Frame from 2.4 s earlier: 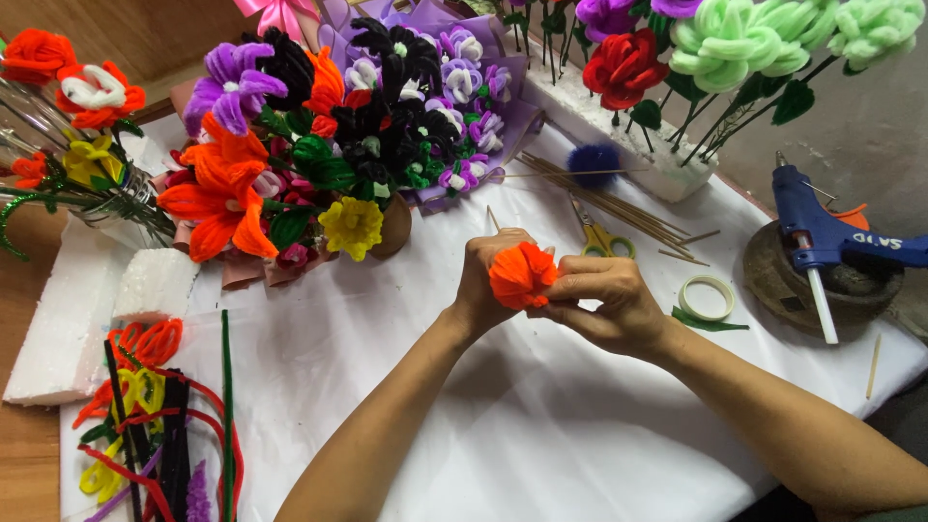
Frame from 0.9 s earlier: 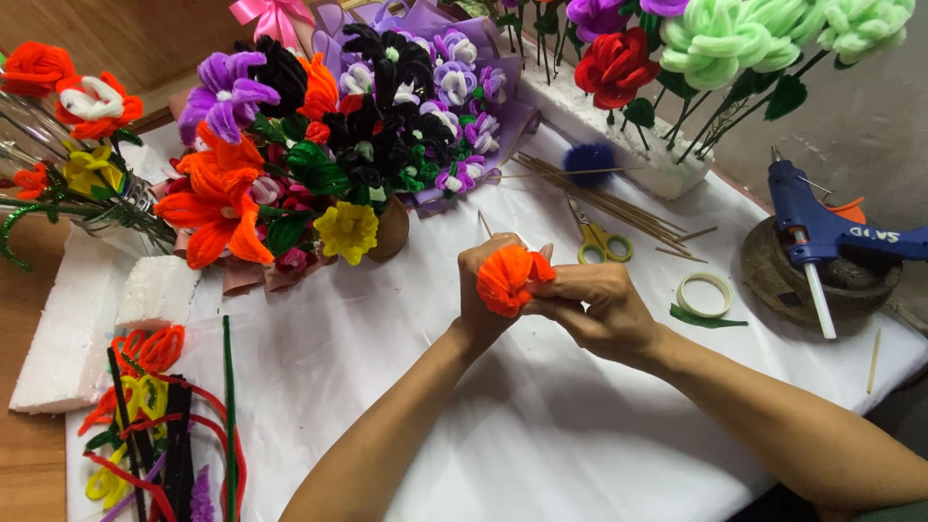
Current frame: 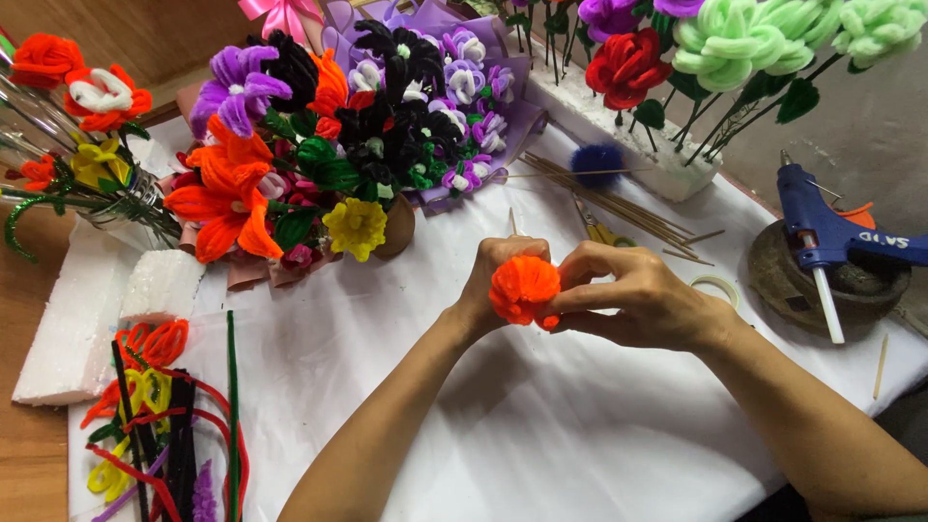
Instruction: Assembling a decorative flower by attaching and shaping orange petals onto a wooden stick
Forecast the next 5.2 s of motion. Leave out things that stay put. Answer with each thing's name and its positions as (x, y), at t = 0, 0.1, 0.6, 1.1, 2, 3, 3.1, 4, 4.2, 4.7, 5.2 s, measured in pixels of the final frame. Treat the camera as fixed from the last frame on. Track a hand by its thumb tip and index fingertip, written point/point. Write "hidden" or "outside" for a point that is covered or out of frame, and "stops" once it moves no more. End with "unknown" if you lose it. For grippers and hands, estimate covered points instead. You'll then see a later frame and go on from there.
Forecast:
orange pipe-cleaner flower on a wooden stick: (523, 289) (526, 285) (525, 282) (526, 278) (566, 250) (552, 207) (555, 209) (573, 220) (570, 222) (573, 226) (570, 205)
left hand: (573, 286)/(531, 282) (571, 278)/(537, 277) (558, 255)/(523, 277) (568, 280)/(523, 280) (549, 259)/(555, 240) (554, 227)/(556, 261) (557, 232)/(559, 261) (571, 262)/(576, 256) (568, 253)/(577, 254) (580, 252)/(583, 269) (555, 237)/(565, 236)
right hand: (551, 308)/(544, 309) (552, 306)/(546, 306) (540, 307)/(538, 314) (536, 304)/(547, 300) (546, 288)/(562, 211) (570, 252)/(583, 177) (570, 250)/(585, 176) (572, 243)/(578, 233) (568, 242)/(569, 233) (568, 246)/(566, 250) (581, 255)/(596, 207)

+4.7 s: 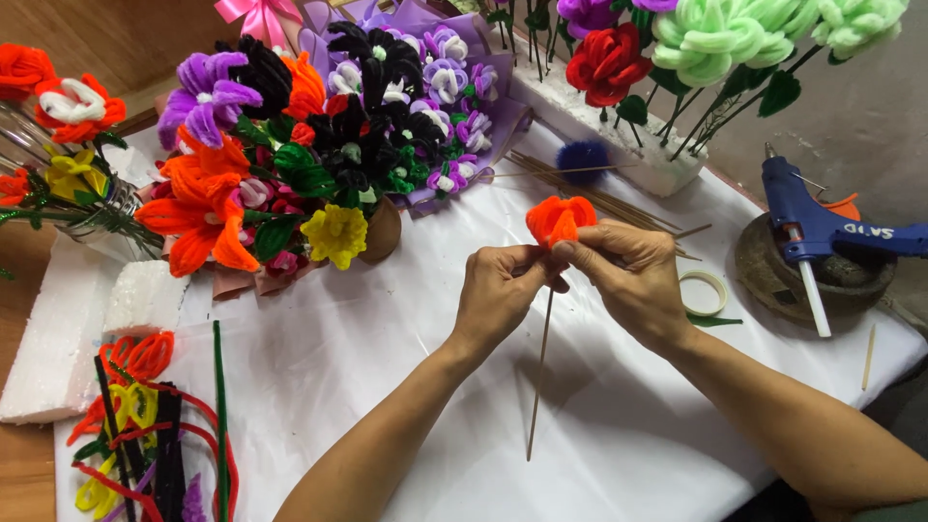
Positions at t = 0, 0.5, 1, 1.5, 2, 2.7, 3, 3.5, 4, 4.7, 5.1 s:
orange pipe-cleaner flower on a wooden stick: (560, 223) (556, 203) (540, 223) (531, 252) (532, 258) (529, 259) (534, 256) (538, 252) (534, 247) (528, 254) (527, 249)
left hand: (568, 249)/(572, 267) (541, 236)/(552, 234) (537, 235)/(537, 219) (539, 252)/(539, 250) (536, 261)/(535, 268) (531, 256)/(531, 262) (537, 257)/(533, 239) (534, 257)/(532, 265) (530, 245)/(527, 256) (532, 248)/(530, 246) (528, 240)/(529, 240)
right hand: (555, 243)/(554, 248) (568, 253)/(581, 204) (554, 261)/(571, 203) (541, 280)/(551, 260) (540, 291)/(538, 293) (564, 283)/(574, 240) (553, 279)/(564, 261) (547, 284)/(548, 289) (561, 284)/(568, 269) (553, 267)/(577, 247) (553, 263)/(571, 251)

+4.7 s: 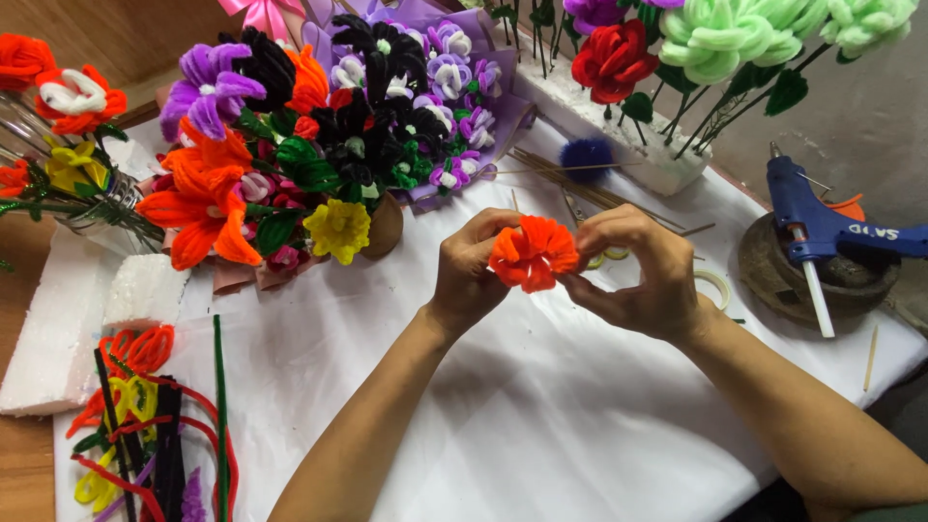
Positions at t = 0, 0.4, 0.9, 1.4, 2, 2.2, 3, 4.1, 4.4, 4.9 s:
right hand: (558, 265)/(582, 246) (558, 262)/(576, 250) (550, 271)/(560, 263) (540, 281)/(550, 285) (561, 280)/(568, 248) (549, 282)/(557, 253) (550, 292)/(557, 288) (559, 281)/(572, 288) (591, 256)/(577, 246) (574, 263)/(581, 244)

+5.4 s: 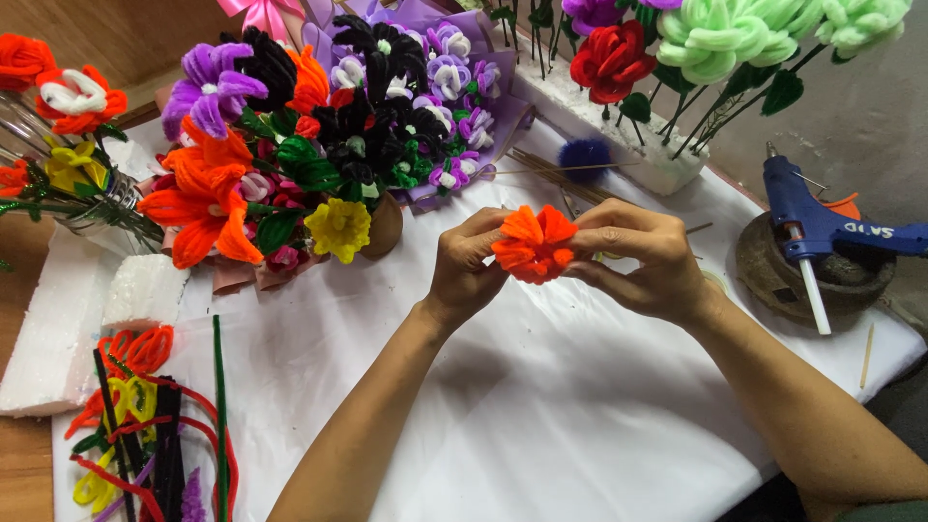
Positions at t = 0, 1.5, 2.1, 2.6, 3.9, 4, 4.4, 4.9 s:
orange pipe-cleaner flower on a wooden stick: (534, 244) (542, 255) (580, 276) (521, 254) (528, 284) (536, 291) (514, 305) (494, 318)
left hand: (531, 246)/(536, 239) (541, 249)/(532, 235) (572, 273)/(550, 271) (549, 261)/(524, 243) (563, 283)/(528, 285) (563, 286)/(534, 288) (506, 269)/(518, 255) (499, 290)/(509, 276)
right hand: (563, 262)/(565, 256) (534, 302)/(557, 196) (536, 287)/(546, 235) (547, 298)/(554, 220) (517, 336)/(546, 242) (513, 326)/(518, 267) (491, 324)/(480, 316) (558, 223)/(562, 222)

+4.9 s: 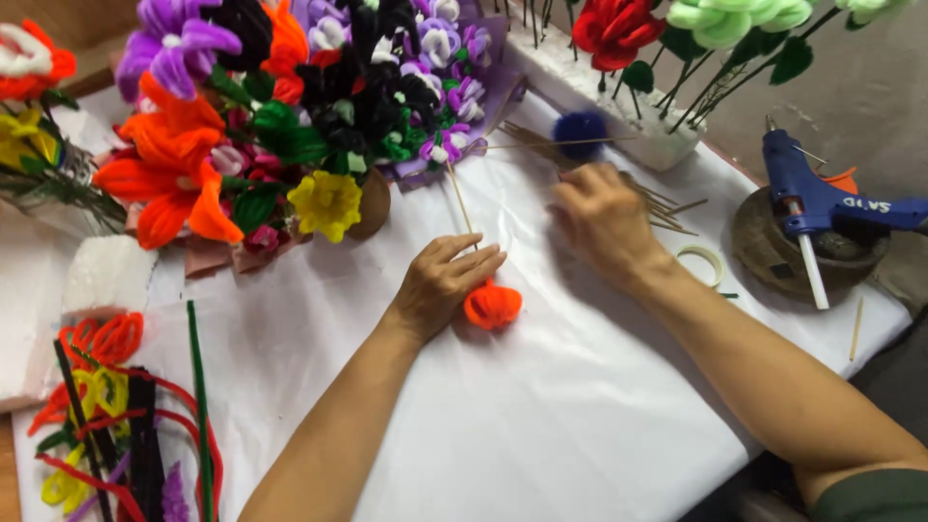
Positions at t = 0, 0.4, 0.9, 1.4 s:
short green pipe-cleaner piece: hidden (548, 183) (547, 180) (527, 226)
left hand: (493, 273)/(503, 258) (490, 262)/(508, 241) (488, 234)/(482, 207) (533, 221)/(533, 222)
right hand: (552, 203)/(557, 202) (560, 208)/(568, 208) (532, 212)/(535, 211) (555, 213)/(552, 192)

